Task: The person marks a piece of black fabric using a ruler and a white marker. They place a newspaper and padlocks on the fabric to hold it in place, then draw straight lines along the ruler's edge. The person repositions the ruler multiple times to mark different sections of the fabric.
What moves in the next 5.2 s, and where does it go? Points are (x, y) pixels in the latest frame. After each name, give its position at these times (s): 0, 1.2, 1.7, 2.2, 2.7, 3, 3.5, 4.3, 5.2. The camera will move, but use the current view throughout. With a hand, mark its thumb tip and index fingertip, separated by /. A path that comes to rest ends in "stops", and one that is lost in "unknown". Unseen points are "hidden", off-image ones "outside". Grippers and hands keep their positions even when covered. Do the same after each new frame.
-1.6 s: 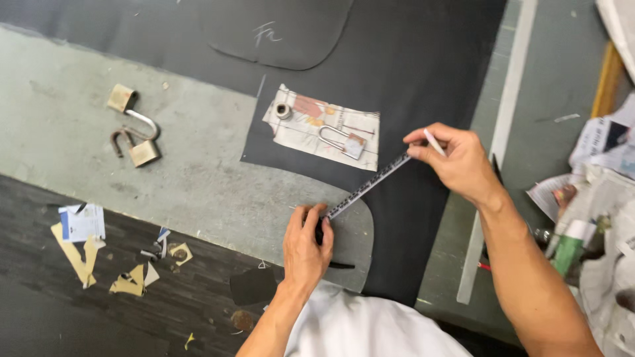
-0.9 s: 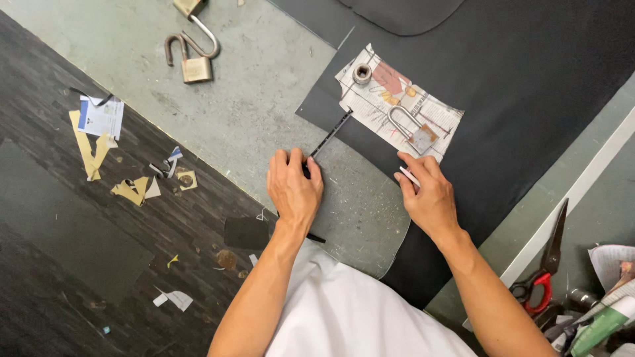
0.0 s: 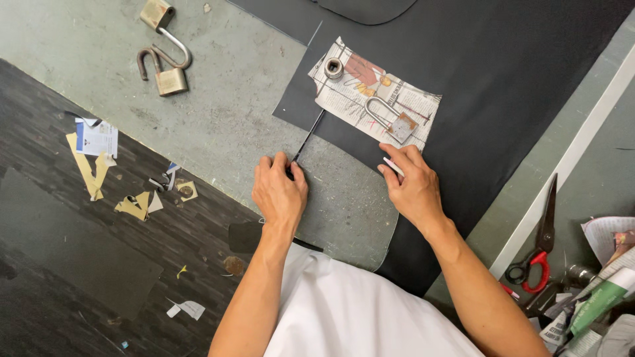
black tape measure: (290, 171) (362, 212) (367, 213) (366, 209) (372, 211) (374, 208) (375, 203) (378, 201) (377, 198)
white marker pen: (394, 167) (433, 156) (432, 154) (432, 152) (437, 152) (444, 147) (448, 155) (457, 161) (464, 178)
left hand: (295, 163)/(289, 167) (368, 207)/(361, 206) (371, 209)/(363, 207) (370, 207)/(364, 205) (376, 207)/(370, 206) (380, 203)/(372, 202) (381, 199)/(374, 195) (383, 197)/(376, 192) (382, 194)/(375, 188)
right hand: (381, 168)/(382, 145) (413, 160)/(423, 153) (413, 158)/(423, 151) (414, 157)/(424, 149) (423, 155)/(431, 145) (430, 154)/(437, 143) (450, 168)/(450, 143) (459, 173)/(448, 164) (444, 186)/(448, 163)

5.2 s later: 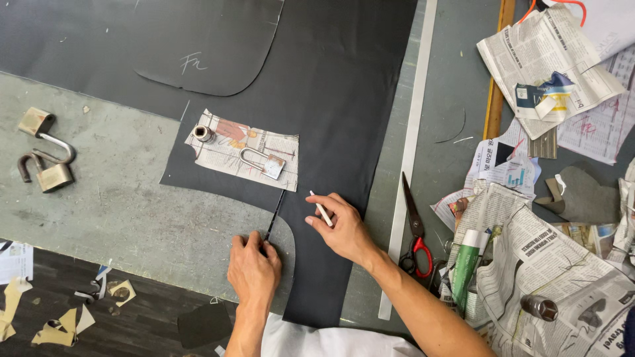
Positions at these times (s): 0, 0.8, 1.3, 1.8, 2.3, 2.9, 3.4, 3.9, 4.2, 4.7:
white marker pen: (321, 209) (321, 214) (319, 217) (325, 212) (326, 216) (325, 217) (327, 221) (329, 222) (321, 220) (309, 218)
left hand: (266, 243)/(260, 240) (266, 243)/(260, 240) (267, 243)/(261, 240) (267, 244)/(261, 240) (266, 244)/(260, 240) (265, 245)/(260, 242) (265, 246)/(260, 241) (265, 245)/(259, 241) (262, 249)/(257, 247) (263, 259)/(258, 254)
right hand: (308, 220)/(307, 201) (310, 219)/(306, 209) (308, 221)/(305, 211) (310, 213)/(309, 212) (309, 214)/(308, 218) (308, 215)/(303, 215) (309, 218)/(307, 224) (312, 216)/(305, 218) (309, 220)/(306, 214) (298, 221)/(295, 212)

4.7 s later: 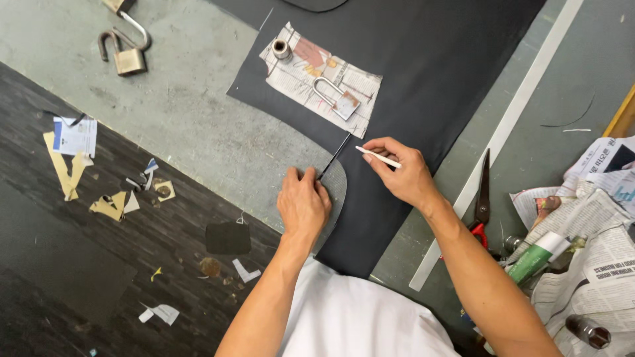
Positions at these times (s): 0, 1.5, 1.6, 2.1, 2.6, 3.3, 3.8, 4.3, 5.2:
black tape measure: (316, 182) (312, 188) (311, 186) (278, 178) (213, 137) (210, 127) (219, 125) (218, 124) (214, 121)
white marker pen: (378, 157) (357, 166) (361, 166) (365, 147) (288, 110) (288, 107) (290, 105) (282, 114) (272, 121)
left hand: (317, 185)/(314, 179) (317, 190)/(314, 182) (317, 189)/(314, 182) (288, 178)/(282, 178) (232, 145)/(226, 147) (232, 141)/(227, 143) (235, 140)/(230, 144) stops
right hand: (366, 157)/(365, 147) (347, 164)/(345, 160) (347, 166)/(347, 161) (349, 140)/(341, 127) (279, 100)/(272, 87) (278, 100)/(270, 92) (282, 99)/(274, 89) (270, 107)/(266, 90) (263, 121)/(263, 115)

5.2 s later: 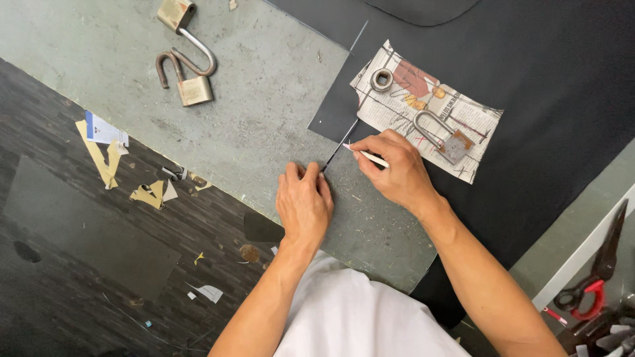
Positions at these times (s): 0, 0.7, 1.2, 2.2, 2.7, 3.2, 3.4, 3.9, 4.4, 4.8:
black tape measure: (319, 178) (320, 180) (321, 180) (325, 221) (311, 208) (297, 193) (291, 187) stops
white marker pen: (367, 156) (372, 157) (374, 153) (634, 280) (614, 272) (545, 294) (531, 295) (525, 228) (503, 202) (500, 201)
long metal ruler: (587, 248) (587, 248) (587, 248) (587, 248) outside outside outside (350, 51) (327, 69) (312, 98)
brass padlock with silver shackle: (181, 20) (181, 20) (181, 20) (181, 20) (181, 20) (181, 20) (181, 20) (192, 8) (186, 15) (180, 35)
brass padlock with rusty shackle: (192, 87) (192, 87) (192, 87) (192, 87) (192, 87) (192, 87) (192, 87) (221, 81) (217, 91) (211, 103)
left hand: (321, 177)/(318, 175) (322, 178)/(319, 175) (323, 178)/(320, 175) (333, 194)/(324, 193) (319, 184)/(305, 156) (346, 159)/(348, 123) (313, 150)/(319, 135) (217, 49)/(181, 6) (208, 63)/(190, 12) (229, 83)/(206, 34)
right hand: (357, 156)/(356, 148) (360, 156)/(359, 148) (363, 156)/(360, 148) (560, 254)/(600, 256) (542, 251)/(565, 251) (528, 262)/(535, 267) (503, 262)/(517, 267) (470, 219)/(489, 214) (452, 203)/(472, 195) (452, 208)/(471, 200)

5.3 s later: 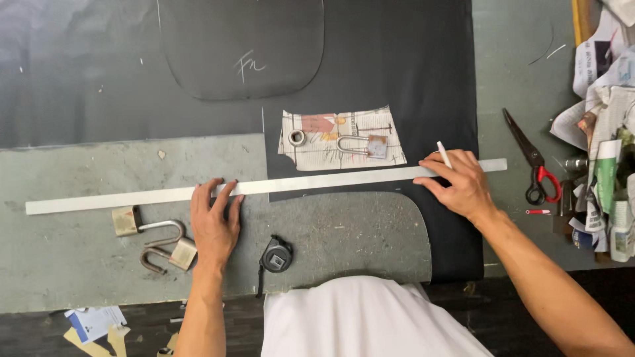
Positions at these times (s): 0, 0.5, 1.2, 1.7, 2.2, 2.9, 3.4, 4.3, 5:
white marker pen: (444, 157) (453, 166) (452, 172) (457, 172) (454, 179) (453, 187) stops
long metal ruler: (268, 185) (274, 191) (270, 192) (248, 187) (274, 191) (268, 196) (271, 194) (259, 194) (279, 196)
left hand: (239, 198)/(233, 183) (256, 203)/(241, 187) (253, 202)/(243, 188) (254, 200)/(257, 183) (268, 198)/(267, 183) (270, 204)/(270, 189) stops
right hand: (417, 183)/(424, 165) (424, 185)/(427, 171) (423, 185)/(426, 174) (424, 187)/(428, 176) (424, 187)/(427, 178) (423, 193)/(426, 185) stops

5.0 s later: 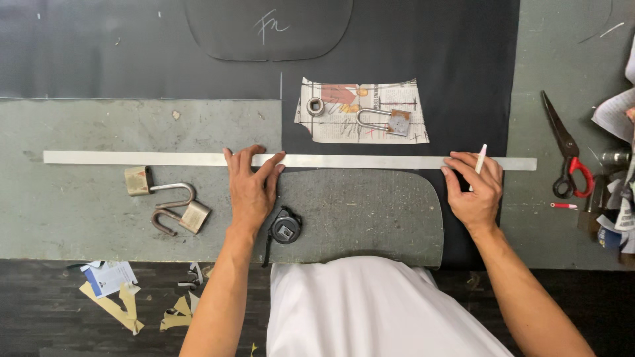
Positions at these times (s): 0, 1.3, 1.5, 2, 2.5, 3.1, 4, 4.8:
white marker pen: (478, 164) (476, 165) (475, 166) (493, 155) (482, 174) (434, 193) (415, 188) (350, 194)
long metal ruler: (290, 161) (286, 162) (286, 162) (289, 162) (305, 142) (356, 168) (351, 161) (345, 165)
left hand: (281, 168)/(282, 154) (280, 170)/(281, 156) (280, 170)/(282, 155) (279, 168)/(280, 155) (355, 149)/(386, 138) (367, 143)/(419, 163) (359, 149)/(399, 159) (351, 150)/(396, 158)
right hand: (445, 168)/(449, 160) (443, 171)/(447, 163) (443, 172)/(447, 163) (471, 168)/(466, 145) (476, 187)/(492, 159) (429, 191)/(443, 181) (408, 186)/(425, 179) (341, 193)/(357, 181)

